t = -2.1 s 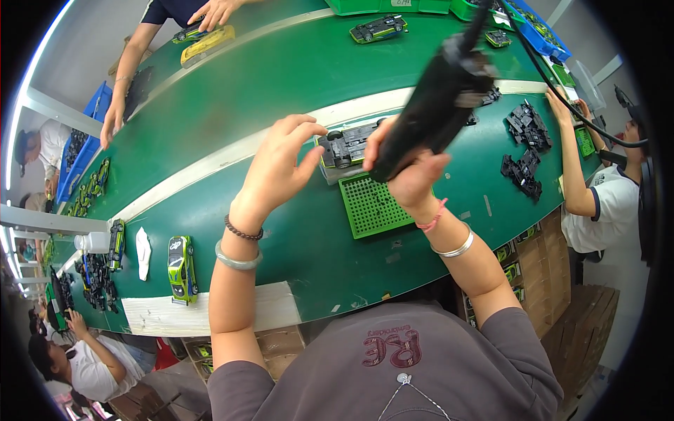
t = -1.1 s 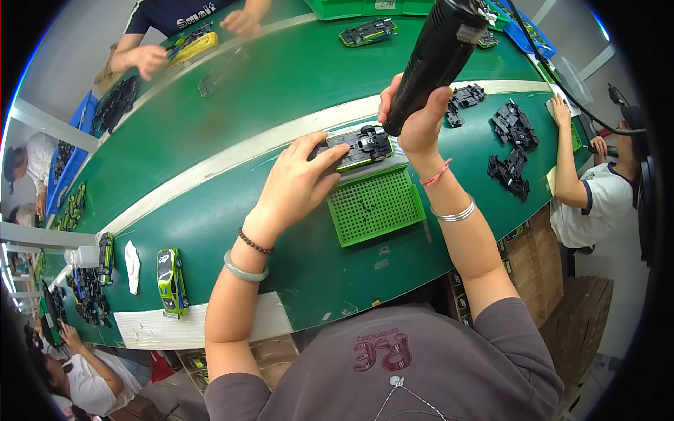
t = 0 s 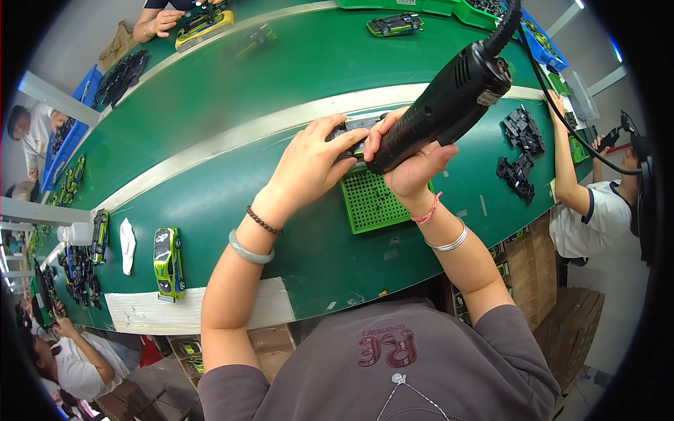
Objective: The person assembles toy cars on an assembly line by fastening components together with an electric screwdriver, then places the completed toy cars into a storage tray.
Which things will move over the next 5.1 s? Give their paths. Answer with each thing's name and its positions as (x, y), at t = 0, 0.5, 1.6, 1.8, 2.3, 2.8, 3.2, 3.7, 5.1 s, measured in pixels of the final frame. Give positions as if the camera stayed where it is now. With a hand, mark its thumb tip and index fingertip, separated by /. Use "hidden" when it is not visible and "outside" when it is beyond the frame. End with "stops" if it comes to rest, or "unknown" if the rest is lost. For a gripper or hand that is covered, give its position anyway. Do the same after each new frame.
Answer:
black electric screwdriver: (440, 107) (419, 99) (348, 42) (332, 50) (497, 66) (489, 123) (495, 127) (492, 124) (432, 117)
lime green and black toy car: (360, 137) (358, 137) (366, 136) (365, 136) (342, 127) (196, 115) (316, 76) (170, 116) (198, 172)
left hand: (351, 161)/(365, 132) (349, 164)/(360, 130) (336, 165)/(329, 124) (334, 166)/(327, 127) (318, 147)/(310, 109) (201, 125)/(197, 101) (342, 50)/(338, 31) (163, 131)/(165, 110) (196, 149)/(204, 139)
right hand: (468, 156)/(381, 129) (430, 154)/(367, 130) (370, 78)/(316, 97) (358, 83)/(313, 109) (524, 128)/(419, 60) (504, 153)/(457, 125) (507, 160)/(460, 130) (504, 157)/(458, 128) (439, 135)/(462, 139)

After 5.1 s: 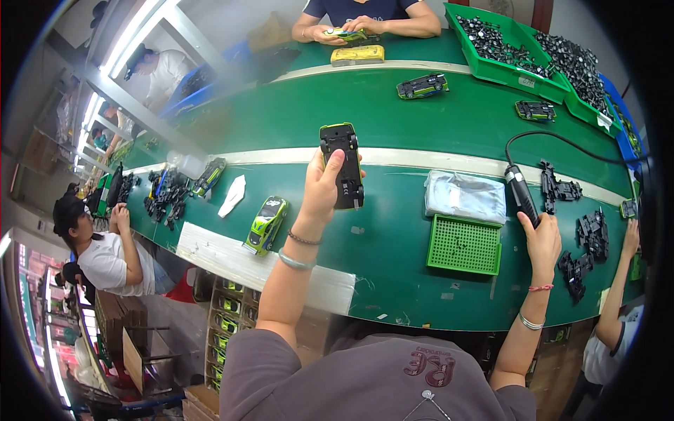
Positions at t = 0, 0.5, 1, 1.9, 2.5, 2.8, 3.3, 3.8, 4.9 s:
black electric screwdriver: (522, 197) (524, 216) stops
lime green and black toy car: (342, 165) (393, 198) (390, 204) (388, 205) (411, 229) (413, 227) (381, 188) (436, 264) (439, 119)
left hand: (340, 150)/(347, 145) (387, 181)/(397, 175) (396, 203)/(395, 184) (394, 213)/(394, 185) (412, 219)/(417, 211) (412, 218)/(417, 209) (351, 177)/(384, 172) (427, 256)/(441, 230) (437, 115)/(437, 104)
right hand: (523, 214)/(540, 224) (403, 230)/(420, 182) (419, 256)/(425, 204) (430, 248)/(435, 227) (418, 210)/(411, 202) (419, 208)/(415, 194) (423, 271)/(417, 222) (523, 188)/(536, 152) (378, 266)/(390, 246)

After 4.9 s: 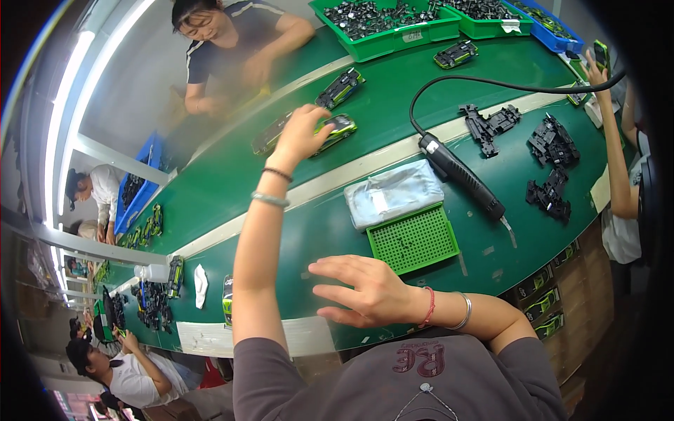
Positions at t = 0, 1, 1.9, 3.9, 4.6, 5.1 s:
black electric screwdriver: (462, 176) (462, 176) (462, 176) (476, 144) (512, 177) (533, 196)
lime green and black toy car: (331, 134) (168, 263) outside hidden hidden hidden
lime green and black toy car: (273, 135) (273, 135) hidden (394, 189) (393, 190) (385, 191)
left hand: (331, 127)/(328, 116) (172, 279)/(160, 271) outside (394, 208)/(390, 184) (391, 207)/(390, 187) (389, 224)/(389, 221)
right hand: (324, 311)/(324, 291) (340, 320)/(335, 303) (460, 187)/(459, 176) (476, 183)/(480, 161) (519, 219)/(481, 179) (551, 244)/(491, 180)

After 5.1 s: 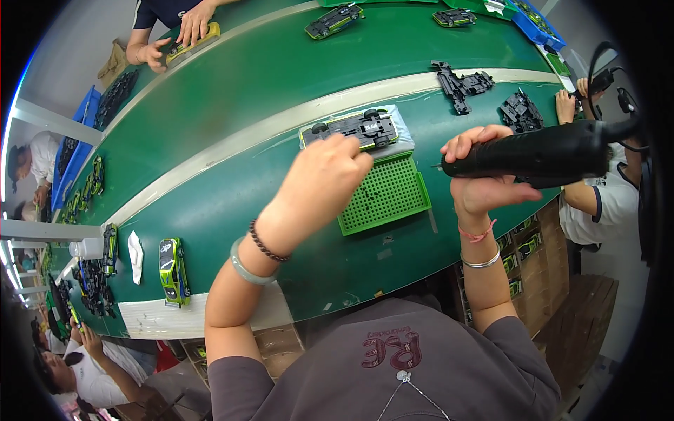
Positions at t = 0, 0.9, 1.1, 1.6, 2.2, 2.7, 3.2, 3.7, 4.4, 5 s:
black electric screwdriver: (527, 155) (415, 110) (422, 109) (481, 57) (435, 43) (492, 84) (434, 114) (413, 109) (437, 86) (429, 118)
left hand: (353, 171)/(354, 168) (305, 123)/(302, 112) (315, 131)/(314, 114) (344, 156)/(349, 129) (337, 160)/(348, 128) (338, 160)/(349, 130) (339, 157)/(349, 129) (337, 162)/(342, 117) (321, 167)/(311, 127) (322, 167)/(311, 128)
right hand: (542, 207)/(478, 132) (424, 167)/(356, 144) (448, 171)/(364, 136) (517, 105)/(422, 66) (456, 68)/(390, 81) (529, 146)/(418, 87) (461, 166)/(368, 139) (433, 168)/(362, 141) (469, 152)/(355, 122) (450, 172)/(370, 142)

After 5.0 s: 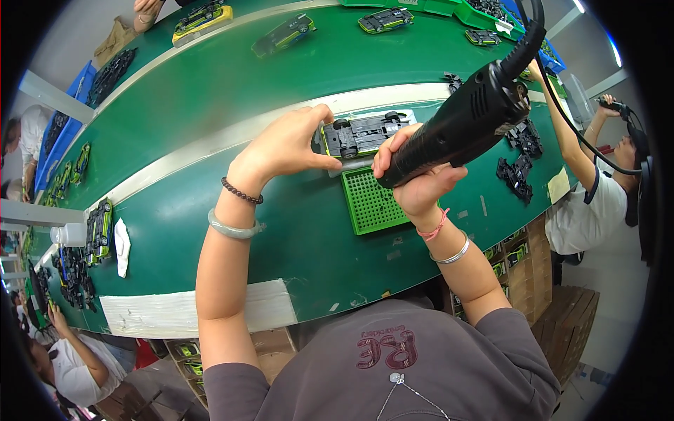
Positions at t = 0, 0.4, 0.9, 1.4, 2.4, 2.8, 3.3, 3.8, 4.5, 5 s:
black electric screwdriver: (453, 126) (450, 125) (502, 134) (447, 111) (487, 71) (398, 44) (346, 38) (524, 86) (501, 120) (525, 175)
lime green and black toy car: (363, 136) (364, 135) (368, 135) (368, 135) (359, 137) (364, 140) (367, 135) (307, 118) (306, 62) (330, 64)
left hand: (336, 164)/(327, 123) (337, 162)/(329, 120) (375, 199)/(369, 193) (340, 183)/(332, 177) (341, 171)/(330, 119) (339, 165)/(328, 122) (337, 163)/(326, 120) (283, 126)/(274, 90) (304, 67)/(298, 47) (325, 77)/(312, 53)
right hand: (476, 177)/(395, 142) (474, 180)/(392, 142) (525, 194)/(427, 140) (472, 167)/(386, 132) (523, 140)/(393, 84) (429, 97)/(334, 86) (369, 75)/(322, 100) (541, 142)/(459, 83) (516, 145)/(465, 124) (529, 208)/(481, 153)

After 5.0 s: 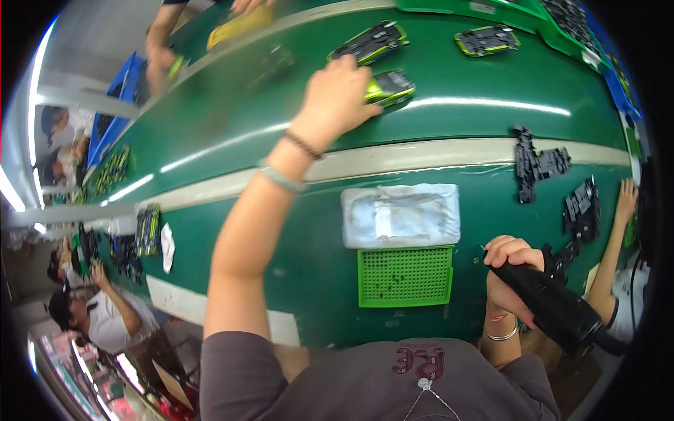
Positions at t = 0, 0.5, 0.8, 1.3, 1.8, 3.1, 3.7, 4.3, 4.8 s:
black electric screwdriver: (546, 305) (563, 195) (554, 177) (555, 199) (547, 243) (508, 278) (468, 251) (553, 294) (554, 208)
lime green and black toy car: (381, 92) (176, 305) (257, 388) (298, 383) hidden hidden hidden hidden hidden
lime green and black toy car: (369, 44) (369, 44) (369, 44) (369, 44) (369, 44) (398, 231) (392, 228) (398, 230) (403, 229)
left hand: (373, 108)/(359, 77) (190, 319)/(167, 308) (253, 381)/(254, 385) (264, 369)/(266, 373) (375, 96)/(367, 68) (392, 230)/(406, 200) stops
right hand: (528, 341)/(515, 257) (585, 233)/(543, 171) (580, 215)/(534, 157) (566, 232)/(526, 178) (537, 296)/(508, 226) (510, 339)/(431, 258) (459, 323)/(404, 232) (542, 349)/(475, 245) (553, 279)/(488, 184)

